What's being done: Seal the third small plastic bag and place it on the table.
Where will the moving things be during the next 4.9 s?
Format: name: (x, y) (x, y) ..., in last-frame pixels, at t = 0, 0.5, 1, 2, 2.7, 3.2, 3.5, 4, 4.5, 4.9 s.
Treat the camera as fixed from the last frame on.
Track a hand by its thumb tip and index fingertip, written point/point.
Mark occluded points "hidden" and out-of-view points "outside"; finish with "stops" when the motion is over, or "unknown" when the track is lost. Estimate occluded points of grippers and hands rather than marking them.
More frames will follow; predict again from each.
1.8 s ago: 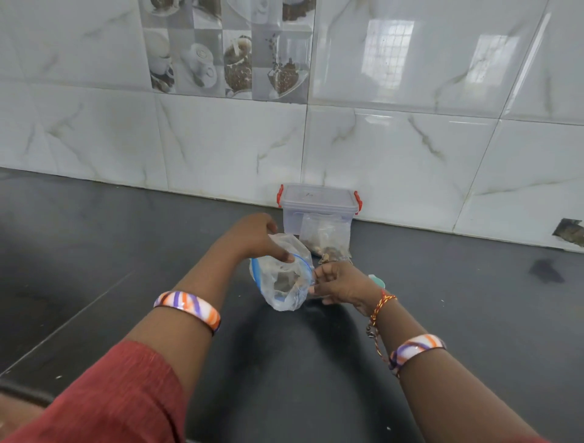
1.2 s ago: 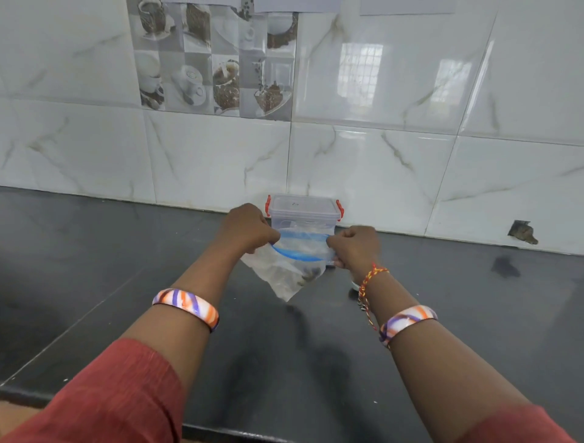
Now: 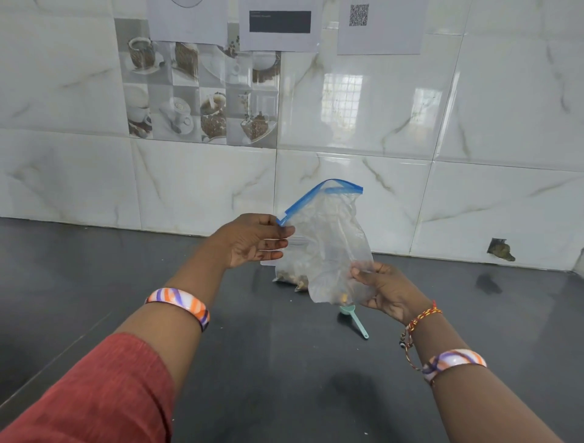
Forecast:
large clear bag with blue zipper: (327, 245) (324, 259) (305, 277) (359, 246) (334, 258) (304, 269) (319, 264) (315, 268) (311, 246) (301, 275)
left hand: (291, 231)/(288, 228) (285, 203)/(284, 200) (314, 198)/(318, 204) (324, 238)/(322, 240) (280, 228)/(279, 249) (285, 193)/(285, 203) (284, 189)/(289, 191) (295, 201)/(303, 196) (282, 214)/(282, 218) (279, 215)/(278, 221)
right hand: (350, 273)/(349, 268) (340, 287)/(338, 287) (321, 208)/(322, 209) (390, 173)/(381, 182) (368, 206)/(374, 222) (365, 229)/(359, 232) (370, 211)/(368, 214) (311, 198)/(314, 201) (358, 195)/(358, 206) (343, 258)/(343, 261)

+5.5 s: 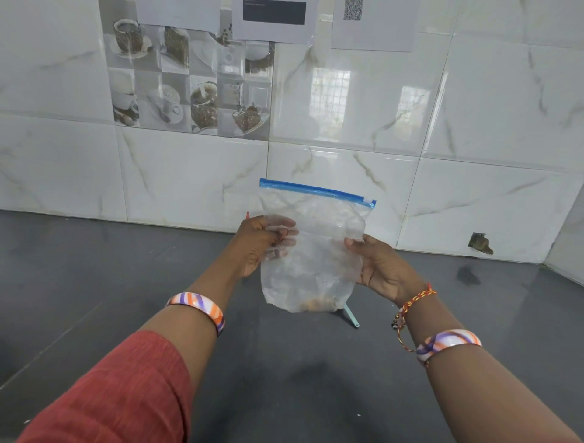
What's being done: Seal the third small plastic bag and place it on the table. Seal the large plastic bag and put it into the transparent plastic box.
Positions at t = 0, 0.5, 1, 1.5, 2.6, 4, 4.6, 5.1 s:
large clear bag with blue zipper: (313, 248) (321, 246) (317, 248) (333, 251) (350, 295) stops
clear plastic box with red latches: (270, 235) (270, 235) (270, 235) (270, 235) (270, 235) (278, 246) (279, 248) (285, 240)
clear plastic box lid: (272, 222) (272, 222) (272, 222) (272, 222) (272, 222) (282, 224) (284, 224) (270, 199)
left hand: (287, 236)/(294, 230) (304, 238)/(308, 246) (292, 251)/(294, 231) (315, 235)/(310, 209) (324, 233)/(326, 227) (248, 232)/(250, 233) (241, 237)/(248, 234) (230, 220)/(226, 232)
right hand: (340, 251)/(336, 239) (354, 244)/(348, 235) (341, 266)/(340, 256) (373, 256)/(371, 236) (345, 241)/(345, 245) (270, 222)/(272, 223) (258, 230)/(258, 229) (279, 193)/(278, 191)

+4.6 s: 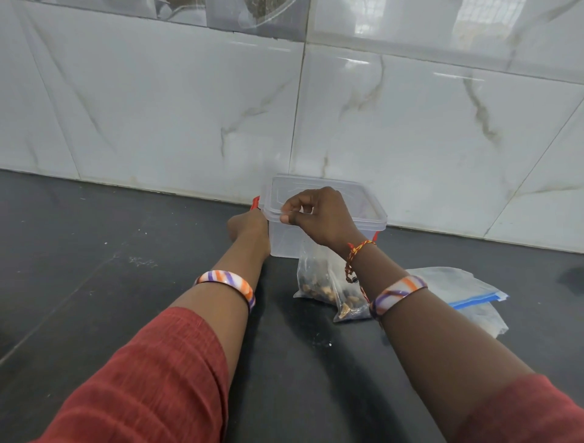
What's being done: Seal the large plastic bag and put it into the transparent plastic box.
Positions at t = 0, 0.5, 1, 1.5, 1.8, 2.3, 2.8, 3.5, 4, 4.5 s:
large clear bag with blue zipper: (456, 297) (456, 297) (456, 297) (456, 297) (456, 297) (477, 311) (487, 209) (337, 210) (325, 236) (325, 236)
clear plastic box with red latches: (310, 234) (320, 223) stops
clear plastic box lid: (324, 201) (306, 161) (461, 189) (451, 243) (454, 255) (460, 256) stops
left hand: (252, 220)/(262, 214) (233, 193)/(228, 210) (408, 202)/(395, 210) (412, 237)/(403, 238) (430, 253)/(424, 251) (432, 267)/(433, 273) (388, 186)/(366, 170) (303, 207)/(297, 208) (317, 185)/(314, 184) (307, 256)/(302, 262)
right hand: (283, 216)/(282, 214) (328, 154)/(328, 151) (526, 170)/(515, 170) (498, 253)/(501, 250) (492, 262)/(510, 275) (476, 298)/(486, 294) (480, 197)/(487, 195) (339, 204)/(345, 206) (352, 191)/(348, 185) (360, 285)/(384, 268)

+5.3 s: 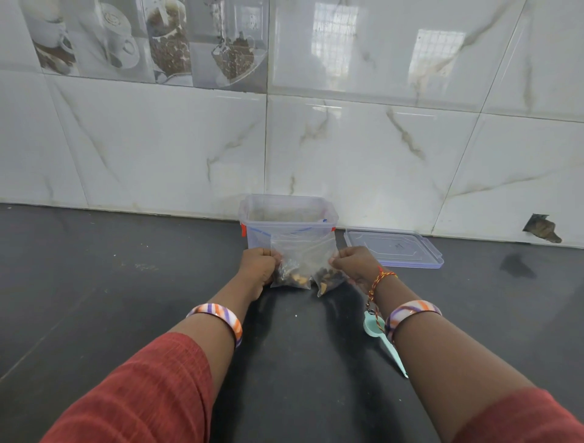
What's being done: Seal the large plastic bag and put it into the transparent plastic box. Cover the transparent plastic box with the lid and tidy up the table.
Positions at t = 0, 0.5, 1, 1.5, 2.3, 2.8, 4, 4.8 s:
clear plastic box lid: (393, 248) (393, 248) (393, 248) (393, 248) (393, 248) (393, 248) (393, 248) (427, 230)
small clear bag of nuts: (291, 263) (281, 215) (277, 209) (274, 213) (271, 219) stops
small clear bag of nuts: (324, 265) (330, 216) (303, 210) (304, 213) (306, 219) stops
small clear bag of nuts: hidden (291, 259) (291, 259) (291, 259) (301, 264) (289, 202) hidden hidden
small clear bag of nuts: hidden (315, 264) (315, 264) (315, 264) (317, 261) (323, 203) hidden hidden
left hand: (275, 267)/(283, 261) (265, 214)/(263, 206) (259, 210)/(262, 206) (271, 215)/(271, 218) (284, 269)/(296, 256) (279, 199)/(279, 191) (341, 201)/(343, 198) (373, 237)/(372, 231)
right hand: (331, 265)/(335, 266) (333, 216)/(343, 215) (308, 210)/(311, 202) (304, 216)/(303, 218) (320, 268)/(328, 264) (343, 220)/(343, 211) (354, 202)/(349, 204) (472, 237)/(468, 242)

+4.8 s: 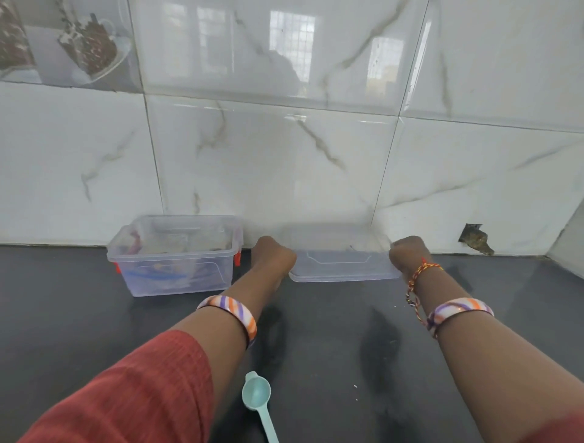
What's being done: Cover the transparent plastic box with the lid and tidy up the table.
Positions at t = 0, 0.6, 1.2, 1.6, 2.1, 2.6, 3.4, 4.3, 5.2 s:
clear plastic box with red latches: (178, 258) (178, 258) (178, 258) (178, 258) (178, 258) (178, 258) (181, 272) (183, 273) (190, 264)
clear plastic box lid: (342, 254) (217, 193) (169, 232) (170, 231) (176, 233) (182, 233) (188, 237) (188, 238) (185, 229)
left hand: (285, 263)/(286, 256) (160, 181)/(154, 181) (119, 236)/(125, 243) (122, 231)/(125, 238) (133, 231)/(128, 228) (141, 226)/(135, 225) (143, 221)/(140, 227) (139, 224)/(132, 230) (178, 247)/(178, 232)
right hand: (398, 256)/(393, 262) (296, 188)/(284, 185) (235, 230)/(223, 238) (234, 225)/(224, 236) (239, 230)/(237, 237) (239, 231)/(228, 236) (246, 231)/(246, 235) (245, 230)/(255, 235) (218, 259)/(226, 238)

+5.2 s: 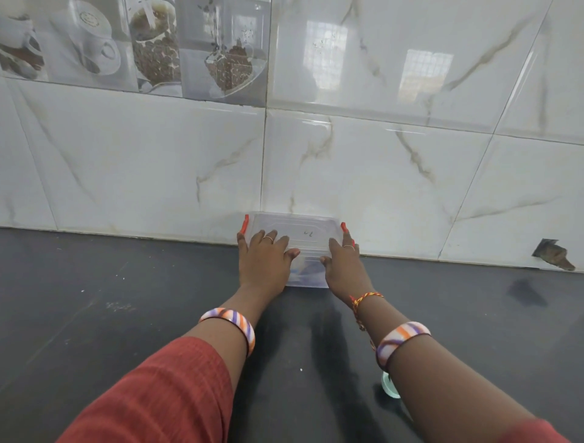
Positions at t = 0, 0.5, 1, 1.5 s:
mint green measuring spoon: (392, 388) (392, 388) (391, 321) (375, 266)
left hand: (294, 247)/(285, 233) (384, 350)/(377, 336) (388, 336)/(372, 316) (366, 282)/(360, 257)
right hand: (323, 260)/(326, 241) (400, 365)/(411, 357) (412, 336)/(413, 344) (391, 273)/(383, 269)

